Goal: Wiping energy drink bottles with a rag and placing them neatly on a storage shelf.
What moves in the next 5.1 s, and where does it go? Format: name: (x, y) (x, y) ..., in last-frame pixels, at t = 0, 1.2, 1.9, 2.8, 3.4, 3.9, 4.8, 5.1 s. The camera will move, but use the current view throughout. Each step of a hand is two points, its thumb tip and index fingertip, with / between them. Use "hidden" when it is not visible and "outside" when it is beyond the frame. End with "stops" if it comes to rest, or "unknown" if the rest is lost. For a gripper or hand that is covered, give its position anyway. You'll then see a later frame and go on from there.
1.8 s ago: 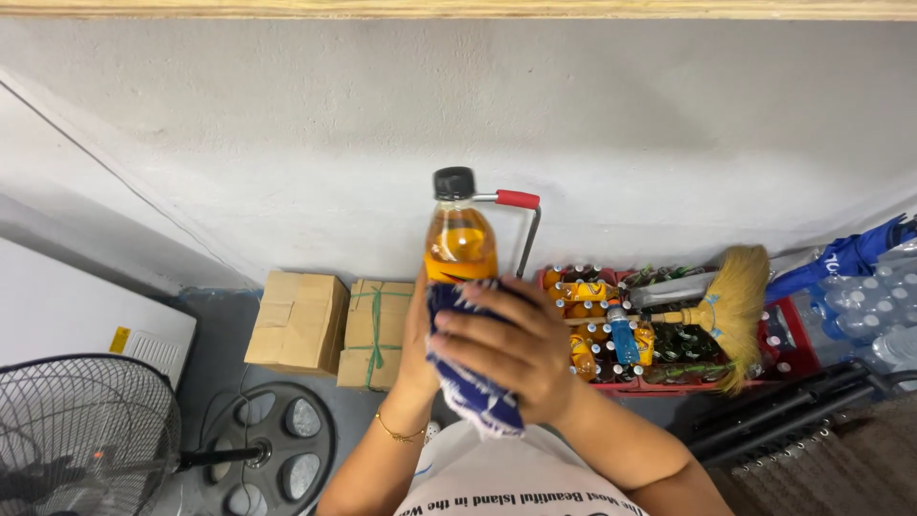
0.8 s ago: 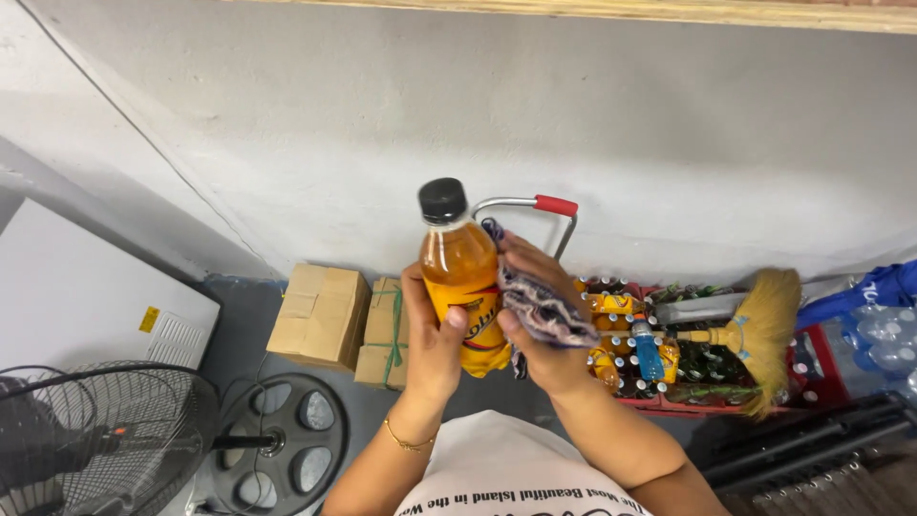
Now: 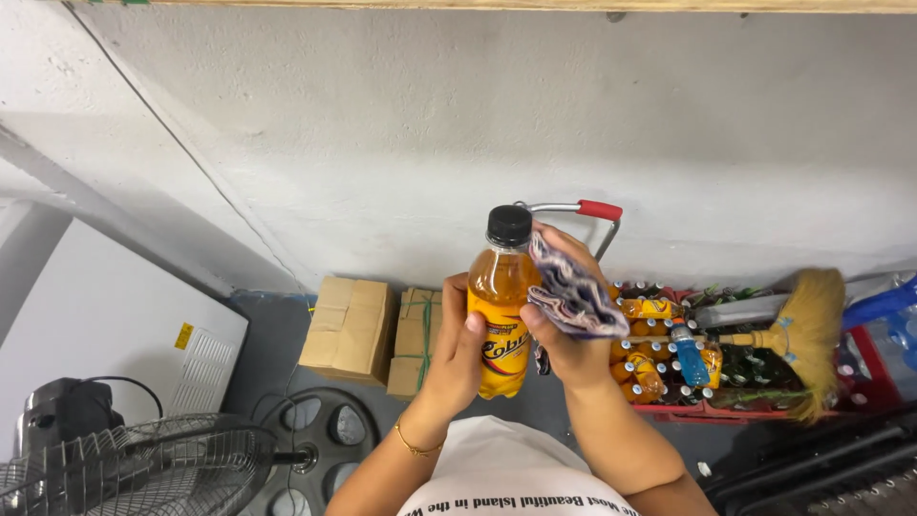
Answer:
orange Cobra energy drink bottle: (503, 308) (505, 259) (509, 254) (571, 355) (569, 347) (577, 350) (538, 316) (496, 287)
navy and white patterned rag: (570, 291) (583, 352) (593, 343) (660, 269) (668, 261) (680, 265) (598, 316) (556, 352)
left hand: (470, 309)/(497, 283) (474, 252)/(522, 241) (467, 253)/(519, 233) (556, 341)/(573, 345) (555, 346)/(576, 346) (560, 344)/(580, 344) (532, 319)/(520, 274) (455, 273)/(511, 253)
right hand: (509, 308)/(536, 237) (541, 344)/(562, 285) (539, 386)/(576, 290) (634, 317)/(614, 238) (649, 309)/(638, 237) (624, 285)/(645, 252) (554, 320)/(564, 273) (525, 365)/(521, 314)

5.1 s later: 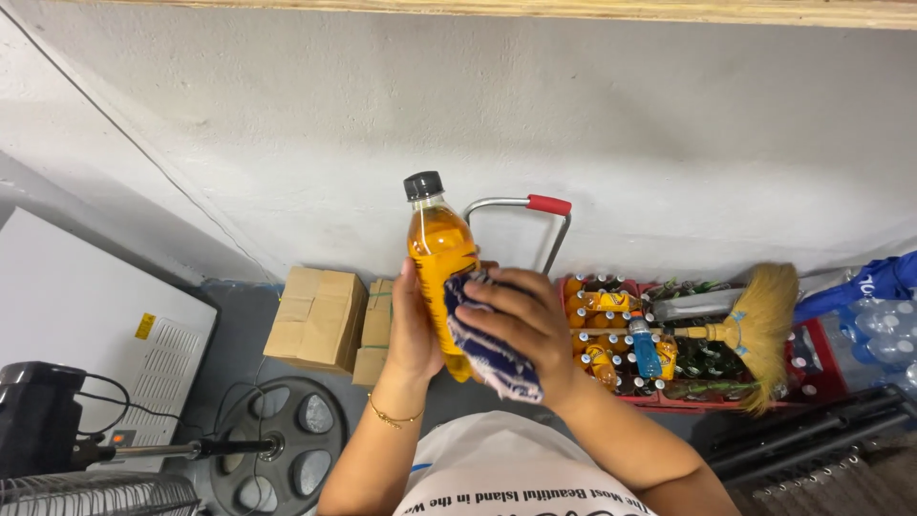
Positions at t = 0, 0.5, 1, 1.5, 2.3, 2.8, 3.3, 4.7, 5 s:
orange Cobra energy drink bottle: (446, 278) (441, 260) (448, 275) (491, 280) (519, 352) (535, 333) (516, 295) (632, 44) outside
navy and white patterned rag: (490, 341) (491, 332) (508, 330) (531, 289) (603, 256) (584, 240) (557, 265) (714, 129) (813, 10)
left hand: (403, 264)/(461, 244) (419, 267)/(423, 228) (440, 279)/(452, 237) (469, 274)/(484, 242) (500, 313)/(534, 315) (535, 318)/(537, 286) (511, 283)/(507, 246) (635, 100)/outside outside
right hand: (460, 354)/(458, 305) (464, 332)/(461, 290) (474, 337)/(476, 299) (497, 288)/(501, 250) (553, 283)/(569, 237) (544, 250)/(551, 223) (500, 288)/(551, 215) (622, 142)/(665, 33) (689, 3)/outside

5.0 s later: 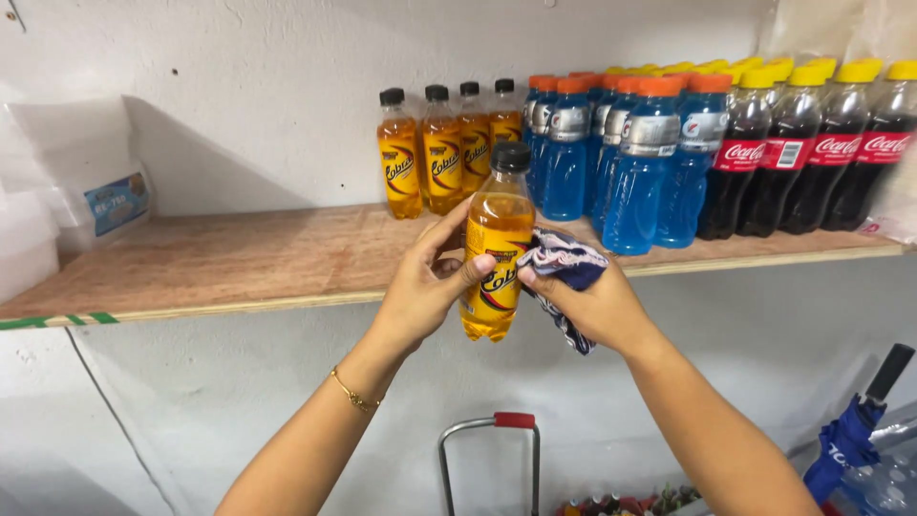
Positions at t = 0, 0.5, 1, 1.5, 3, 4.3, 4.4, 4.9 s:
orange Cobra energy drink bottle: (499, 247) (506, 176) (507, 173) (511, 173) (507, 161) hidden hidden hidden
navy and white patterned rag: (563, 275) (566, 195) (555, 199) (549, 207) (530, 210) outside outside outside
left hand: (500, 258)/(475, 192) (501, 175)/(483, 132) (504, 171)/(482, 144) (511, 200)/(492, 177) (489, 191)/(495, 186) outside outside outside
right hand: (514, 279)/(522, 235) (523, 200)/(535, 183) (516, 205)/(531, 200) (518, 213)/(532, 206) (506, 214)/(524, 221) outside outside outside

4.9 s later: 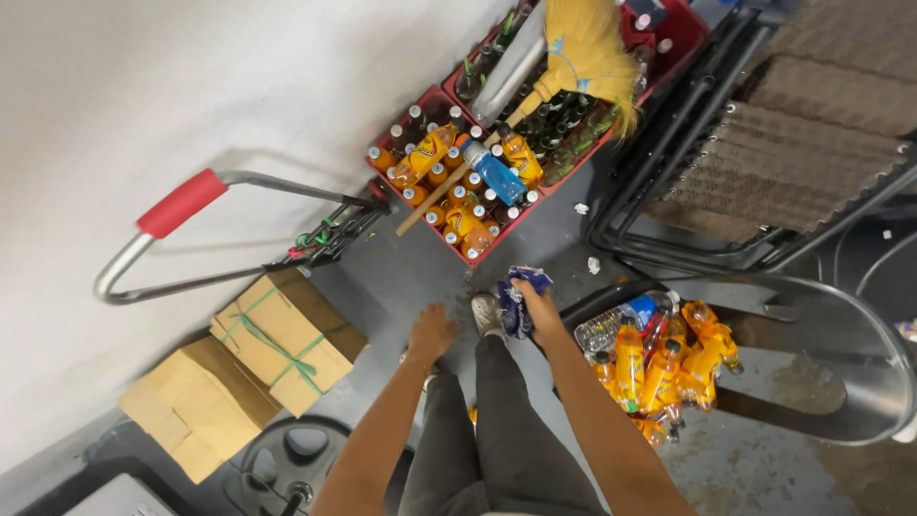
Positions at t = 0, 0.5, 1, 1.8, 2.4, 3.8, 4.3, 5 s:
navy and white patterned rag: (521, 297) (471, 196) (463, 187) (380, 298) outside outside outside outside
orange Cobra energy drink bottle: (430, 149) (430, 149) (440, 173) (399, 365) outside outside outside outside
left hand: (453, 322)/(443, 310) (436, 185)/(411, 153) (436, 204)/(418, 177) (366, 388)/(440, 373) outside outside outside outside
right hand: (504, 274)/(521, 275) (463, 177)/(475, 185) (453, 161)/(473, 173) (397, 330)/(340, 271) outside outside outside outside

